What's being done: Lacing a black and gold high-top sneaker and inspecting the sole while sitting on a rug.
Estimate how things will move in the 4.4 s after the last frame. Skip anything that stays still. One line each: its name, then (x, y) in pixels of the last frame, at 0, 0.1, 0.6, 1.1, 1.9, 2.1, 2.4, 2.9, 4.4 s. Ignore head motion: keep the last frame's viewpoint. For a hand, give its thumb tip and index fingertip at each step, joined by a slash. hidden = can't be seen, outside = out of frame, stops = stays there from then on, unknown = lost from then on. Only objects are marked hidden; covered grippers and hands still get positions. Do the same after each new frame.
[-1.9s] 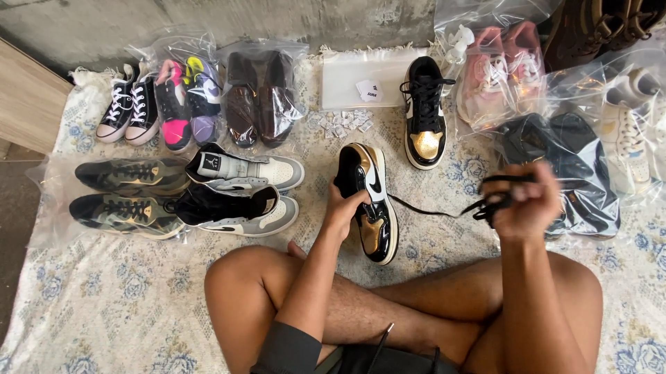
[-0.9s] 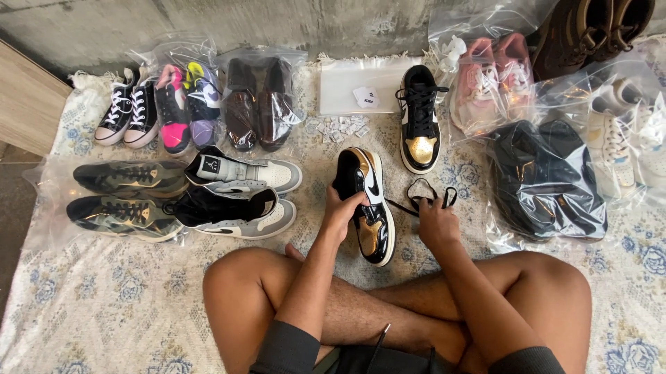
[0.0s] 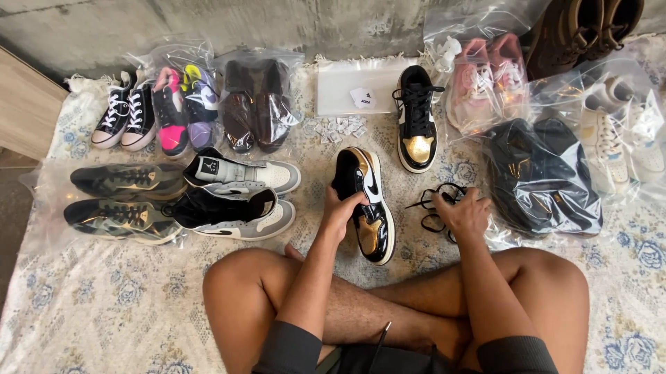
black, white and gold sneaker: (366, 205) (366, 206) (377, 205) (373, 206) (343, 185) (342, 178) (340, 175) (373, 186) (379, 191)
black shoelace: (439, 208) (438, 206) (422, 210) (414, 234) (404, 217) (387, 227) (360, 253) (357, 259) (357, 259)
left hand: (373, 201)/(350, 184) (376, 201)/(352, 185) (394, 205)/(352, 172) (384, 200)/(346, 170) (320, 181)/(330, 168) (319, 176)/(330, 169) (314, 173)/(327, 171) (363, 178)/(352, 158) (374, 177)/(352, 170)
right hand: (435, 193)/(468, 194) (427, 184)/(465, 185) (422, 211)/(418, 203) (413, 237)/(406, 230) (400, 214)/(403, 205) (377, 225)/(380, 215) (359, 253)/(353, 243) (404, 204)/(387, 183) (392, 221)/(402, 181)

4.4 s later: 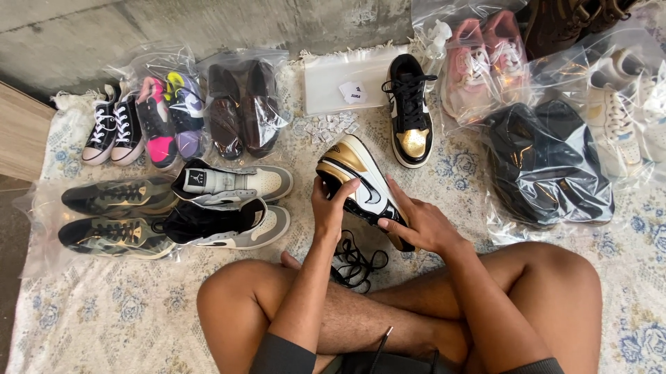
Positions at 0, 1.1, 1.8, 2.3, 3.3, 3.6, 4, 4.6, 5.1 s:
black, white and gold sneaker: (366, 191) (361, 178) (400, 173) (370, 176) (387, 169) (400, 175) (391, 172) (379, 164) (412, 179)
left hand: (359, 178)/(337, 171) (346, 173)/(320, 168) (336, 170)/(332, 154) (364, 171)/(324, 129) (351, 192)/(340, 154) (366, 201)/(359, 158) (362, 188)/(353, 157) (347, 192)/(302, 120) (425, 201)/(411, 146)
right hand: (382, 222)/(390, 178) (397, 210)/(403, 170) (434, 188)/(480, 130) (433, 164)/(432, 163) (404, 192)/(424, 139) (365, 199)/(380, 156) (398, 189)/(412, 140) (427, 193)/(440, 142) (422, 179)/(399, 169)

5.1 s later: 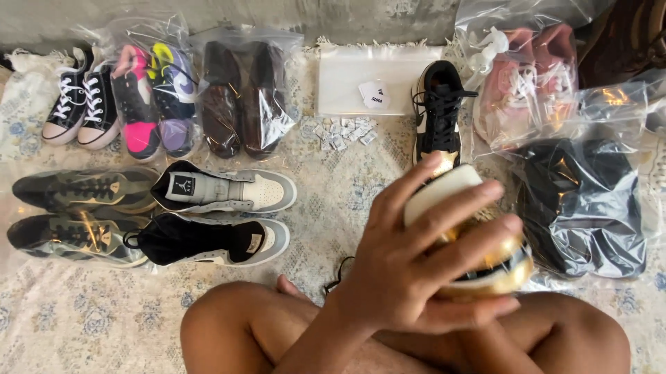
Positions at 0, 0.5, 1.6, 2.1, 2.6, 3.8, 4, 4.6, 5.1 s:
black, white and gold sneaker: (470, 234) (467, 215) (474, 220) (427, 217) (437, 210) (421, 200) (447, 193) (450, 189) (447, 196)
left hand: (517, 306)/(512, 229) (493, 265)/(493, 212) (477, 258)/(492, 220) (449, 256)/(427, 182) (363, 202)/(371, 171) (366, 190)/(386, 171) (354, 182)/(385, 172) (439, 229)/(396, 173) (431, 231)/(404, 166)
right hand: (472, 223)/(434, 193) (463, 229)/(439, 211) (477, 206)/(455, 200) (484, 208)/(463, 204) (499, 208)/(535, 183) (464, 190)/(475, 170) (474, 187)/(527, 162) (447, 207)/(486, 158) (446, 212)/(472, 163)

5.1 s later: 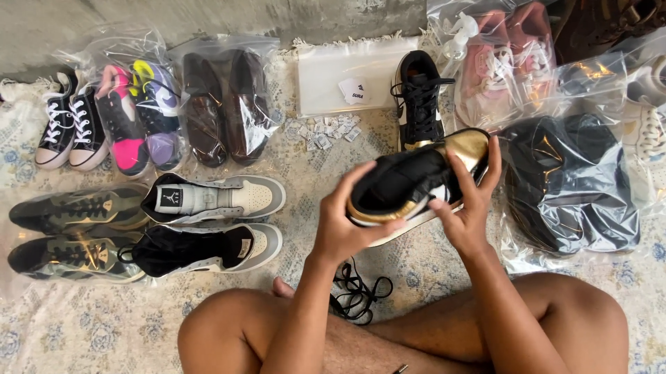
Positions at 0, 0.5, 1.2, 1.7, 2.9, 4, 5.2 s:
black, white and gold sneaker: (421, 187) (434, 169) (444, 183) (406, 200) (383, 180) (398, 181) (412, 195)
left hand: (408, 224)/(376, 162) (387, 198)/(360, 165) (451, 257)/(454, 238) (310, 197)/(321, 168) (354, 189)/(310, 141) (342, 198)/(331, 174) (432, 286)/(430, 190)
right hand: (423, 203)/(445, 152) (406, 202)/(490, 148) (510, 206)/(497, 143) (486, 199)/(518, 142) (458, 185)/(473, 164) (483, 161)/(521, 129) (445, 200)/(468, 163)

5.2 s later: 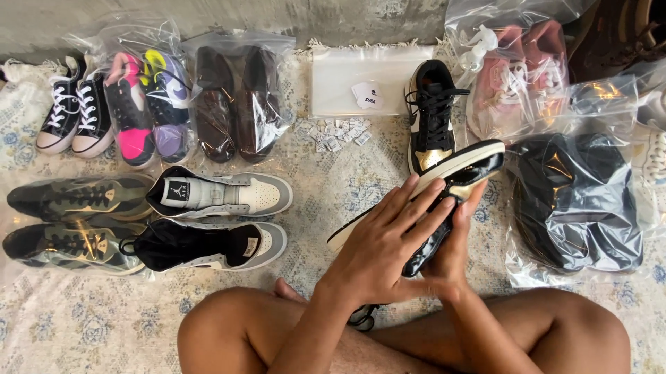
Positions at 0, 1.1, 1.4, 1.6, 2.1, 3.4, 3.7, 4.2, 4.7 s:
black, white and gold sneaker: (429, 203) (449, 216) (444, 216) (455, 200) (430, 179) (404, 190) (408, 190) (405, 190) (388, 196)
left hand: (451, 295)/(449, 199) (448, 291)/(449, 220) (439, 298)/(461, 220) (426, 268)/(444, 215) (389, 226)/(378, 160) (420, 242)/(439, 198) (407, 203)/(401, 159) (382, 188)/(339, 140) (372, 190)/(337, 136)
right hand: (462, 209)/(484, 174) (499, 205)/(489, 174) (470, 220)/(471, 185) (454, 229)/(462, 192) (422, 210)/(533, 162) (422, 217)/(470, 167) (424, 216)/(478, 163) (419, 229)/(463, 171) (448, 200)/(413, 231)

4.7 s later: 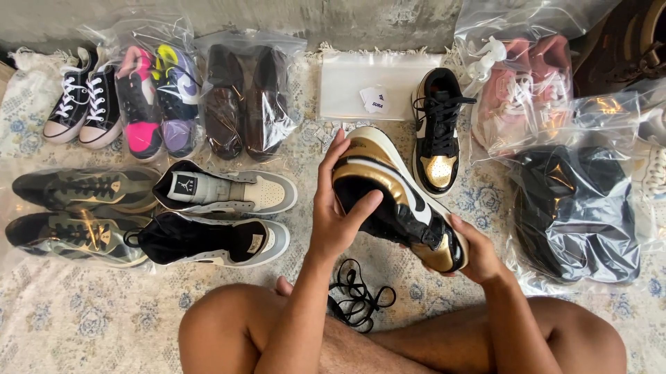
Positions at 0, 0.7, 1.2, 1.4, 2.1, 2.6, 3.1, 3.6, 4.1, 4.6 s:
black, white and gold sneaker: (398, 199) (388, 173) (427, 214) (407, 227) (392, 207) (427, 199) (420, 210) (425, 213) (442, 217) (453, 219)
left hand: (385, 193)/(352, 138) (413, 200)/(365, 151) (426, 245)/(409, 188) (413, 249)/(402, 200) (428, 222)/(450, 193) (367, 175)/(348, 162) (424, 206)/(384, 172) (463, 233)/(438, 191) (433, 220)/(446, 193) (406, 212)/(388, 199)
right hand: (456, 207)/(419, 236) (425, 233)/(470, 179) (446, 229)/(511, 174) (444, 235)/(472, 174) (432, 222)/(458, 183) (470, 211)/(498, 182) (410, 250)/(481, 174) (406, 242)/(454, 175) (446, 237)/(461, 207) (485, 263)/(486, 212)

